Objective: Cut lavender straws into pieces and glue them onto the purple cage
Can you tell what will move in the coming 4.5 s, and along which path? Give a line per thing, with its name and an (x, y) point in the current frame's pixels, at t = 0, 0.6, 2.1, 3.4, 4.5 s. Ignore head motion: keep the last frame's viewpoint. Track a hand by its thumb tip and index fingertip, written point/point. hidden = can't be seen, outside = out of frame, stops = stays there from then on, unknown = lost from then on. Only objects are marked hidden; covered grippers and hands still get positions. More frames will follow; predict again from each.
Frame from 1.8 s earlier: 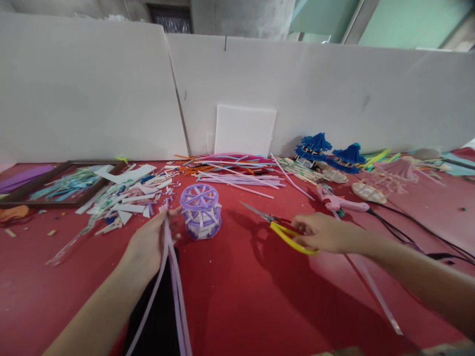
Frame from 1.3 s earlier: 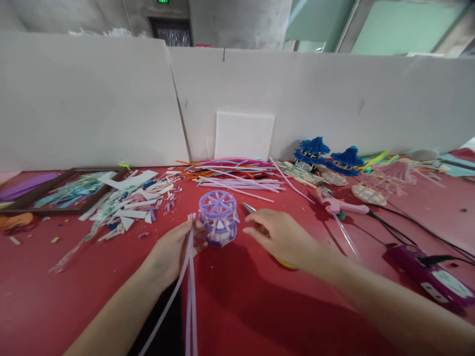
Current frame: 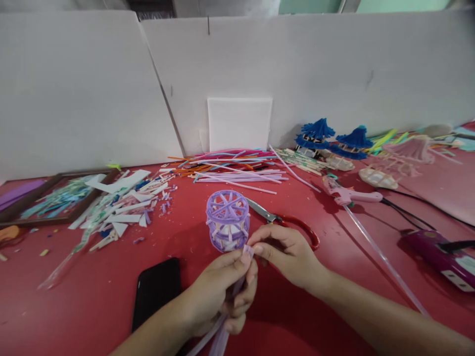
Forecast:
scissors with yellow and red handles: (279, 222) (279, 222) (280, 227) (295, 219) (305, 256)
bunch of long lavender straws: (229, 311) (210, 341) (217, 311) (227, 307) (226, 306)
left hand: (252, 250)/(251, 278) (247, 253)/(243, 266) (228, 249)/(225, 255) (228, 247)/(229, 252) (232, 247)/(231, 253)
right hand: (251, 247)/(245, 248) (252, 247)/(249, 257) (295, 239)/(297, 239) (294, 224)/(300, 224) (301, 270)/(310, 259)

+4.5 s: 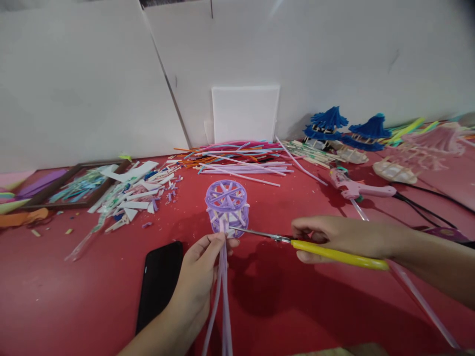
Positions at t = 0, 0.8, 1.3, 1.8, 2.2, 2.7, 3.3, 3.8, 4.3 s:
scissors with yellow and red handles: (301, 244) (290, 246) (290, 246) (290, 246) (290, 248) (289, 252) (288, 252) (289, 247) (288, 246)
bunch of long lavender straws: (222, 285) (218, 285) (217, 285) (215, 285) stops
left hand: (230, 233)/(229, 239) (227, 232)/(227, 240) (223, 239)/(225, 242) (223, 239)/(223, 245) (223, 238)/(222, 243) stops
right hand: (295, 257)/(307, 249) (284, 264)/(294, 252) (284, 263)/(295, 252) (282, 263)/(293, 251) (281, 266)/(293, 253) (280, 271)/(295, 256) (279, 272)/(294, 254) (279, 264)/(291, 251) (280, 263)/(291, 253)

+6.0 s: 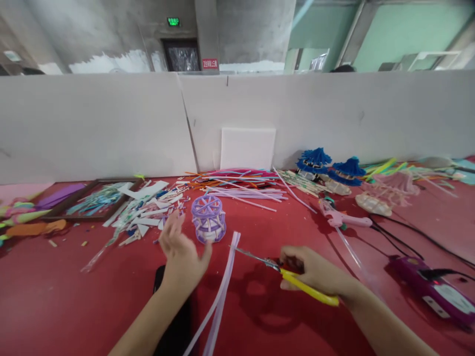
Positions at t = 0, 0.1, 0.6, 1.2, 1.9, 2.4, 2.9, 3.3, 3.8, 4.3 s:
scissors with yellow and red handles: (286, 273) (288, 272) (272, 281) (277, 269) (268, 261) (268, 260) (266, 258) (265, 258) (284, 252) (283, 230)
bunch of long lavender straws: (222, 292) (226, 292) (208, 309) (214, 308) (219, 307) (216, 306) (214, 309) (210, 317) (211, 303) (207, 294)
left hand: (208, 239)/(185, 216) (202, 258)/(199, 239) (227, 250)/(227, 260) (237, 252)/(234, 263) (237, 257)/(235, 264) (238, 255)/(236, 264) (240, 256)/(238, 263) (239, 257)/(237, 264) (234, 252)/(230, 260) (227, 247)/(223, 258)
right hand: (280, 284)/(291, 270) (281, 286)/(291, 273) (270, 291)/(283, 284) (270, 289)/(291, 305) (277, 295)/(292, 293) (272, 296)/(292, 292) (262, 289)/(282, 294) (273, 292)/(288, 289) (284, 277)/(294, 276) (286, 239)/(296, 239)

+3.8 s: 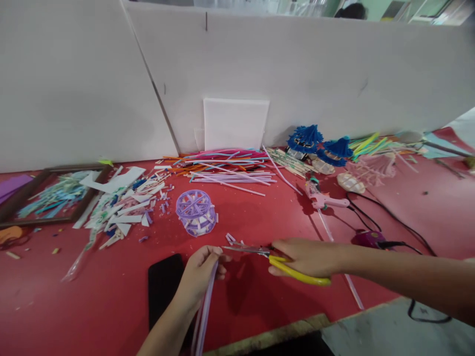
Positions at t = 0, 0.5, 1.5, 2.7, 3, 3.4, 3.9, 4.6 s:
scissors with yellow and red handles: (276, 258) (271, 223) stops
bunch of long lavender straws: (206, 302) (202, 294) (214, 294) (208, 304) (210, 304) (212, 306) (213, 305) (214, 295)
short lavender straw piece: (243, 243) (243, 243) (231, 251) (228, 250) (229, 253) (228, 253) (232, 249) (234, 255)
left hand: (225, 250)/(221, 256) (218, 247)/(214, 254) (232, 244)/(229, 252) (232, 248)/(224, 256) (236, 252)/(226, 258) (234, 251)/(228, 260) (233, 253)/(233, 248) (237, 255)/(234, 267)
right hand: (272, 270)/(280, 265) (273, 226)/(281, 225) (232, 262)/(229, 246) (231, 253)/(228, 248) (231, 251)/(228, 247) (232, 250)/(231, 257) (235, 241)/(236, 250) (235, 251)/(234, 254)

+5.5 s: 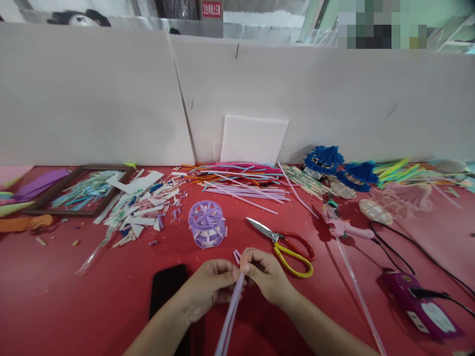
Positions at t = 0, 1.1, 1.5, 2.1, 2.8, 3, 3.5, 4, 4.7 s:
scissors with yellow and red handles: (281, 242) (281, 242) (281, 242) (281, 242) (281, 242) (281, 242) (280, 243) (294, 267) (304, 291)
bunch of long lavender straws: (232, 307) (144, 310) (212, 207) (228, 211) (224, 215) (228, 221) (235, 223) (228, 223) (240, 229)
left hand: (243, 272)/(239, 279) (228, 272)/(237, 271) (234, 253)/(230, 249) (247, 265)/(244, 263) (244, 260)/(227, 268) (239, 262)/(222, 271) (238, 270)/(219, 277) (232, 265)/(231, 255) (244, 281)/(249, 264)
right hand: (241, 263)/(245, 272) (244, 272)/(245, 281) (249, 250)/(248, 266) (253, 266)/(249, 278) (246, 268)/(243, 281) (241, 278)/(241, 281) (308, 260)/(295, 250) (293, 270)/(307, 271) (300, 308)/(321, 295)

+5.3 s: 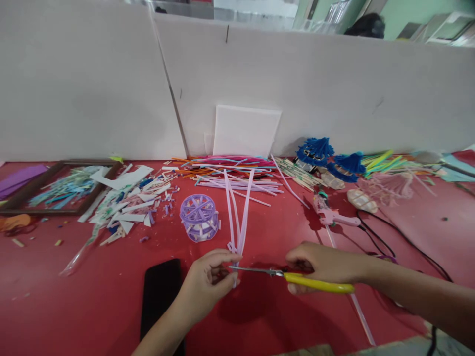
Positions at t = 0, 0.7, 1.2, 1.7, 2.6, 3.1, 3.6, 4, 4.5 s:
scissors with yellow and red handles: (292, 276) (290, 278) (288, 282) (289, 287) (286, 246) (304, 271) stops
bunch of long lavender straws: (238, 223) (240, 232) (235, 228) (242, 224) (235, 214) (268, 213) (249, 190) stops
bunch of short lavender straw pieces: hidden hidden hidden (237, 288) (232, 274) (231, 283) (223, 267) (221, 263) (227, 259)
left hand: (239, 275)/(244, 259) (242, 277)/(245, 260) (239, 282)/(244, 268) (237, 284)/(246, 273) (234, 269)/(239, 257) (232, 282)/(244, 275) (220, 266)/(229, 260) (223, 253)/(223, 252) (228, 254)/(226, 255)
right hand: (288, 293)/(307, 277) (288, 301)/(308, 287) (302, 296)/(306, 294) (303, 298)/(306, 303) (295, 253)/(292, 247) (244, 251)/(243, 253) (245, 195)/(243, 188) (240, 220)/(238, 215) (234, 255)/(229, 258)

